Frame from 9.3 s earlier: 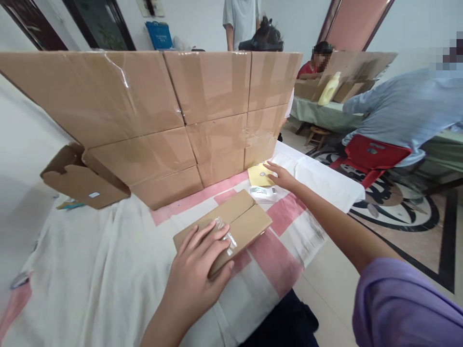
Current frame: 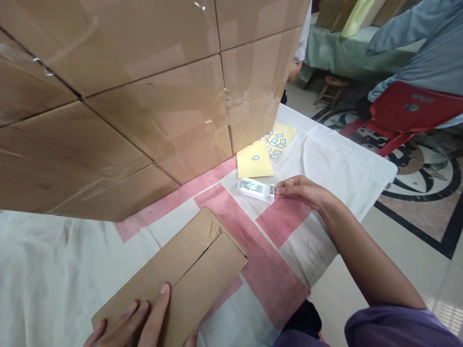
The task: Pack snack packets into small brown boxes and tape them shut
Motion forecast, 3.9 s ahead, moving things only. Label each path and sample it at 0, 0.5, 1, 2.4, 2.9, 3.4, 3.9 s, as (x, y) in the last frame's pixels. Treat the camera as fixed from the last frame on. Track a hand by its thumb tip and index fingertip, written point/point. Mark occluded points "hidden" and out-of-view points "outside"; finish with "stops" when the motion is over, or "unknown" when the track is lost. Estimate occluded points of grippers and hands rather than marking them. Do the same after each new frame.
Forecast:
small brown cardboard box: hidden hidden (177, 283) (202, 309) (204, 307) (206, 307) (213, 290)
strip of clear tape: hidden hidden (261, 220) (199, 299) (211, 288) (228, 277) (225, 285)
right hand: (278, 193)/(297, 194) (274, 195)/(295, 191) (260, 224)/(299, 228) (193, 303)/(203, 317) (222, 287)/(235, 302) (248, 262)/(279, 252) (254, 159)/(256, 161)

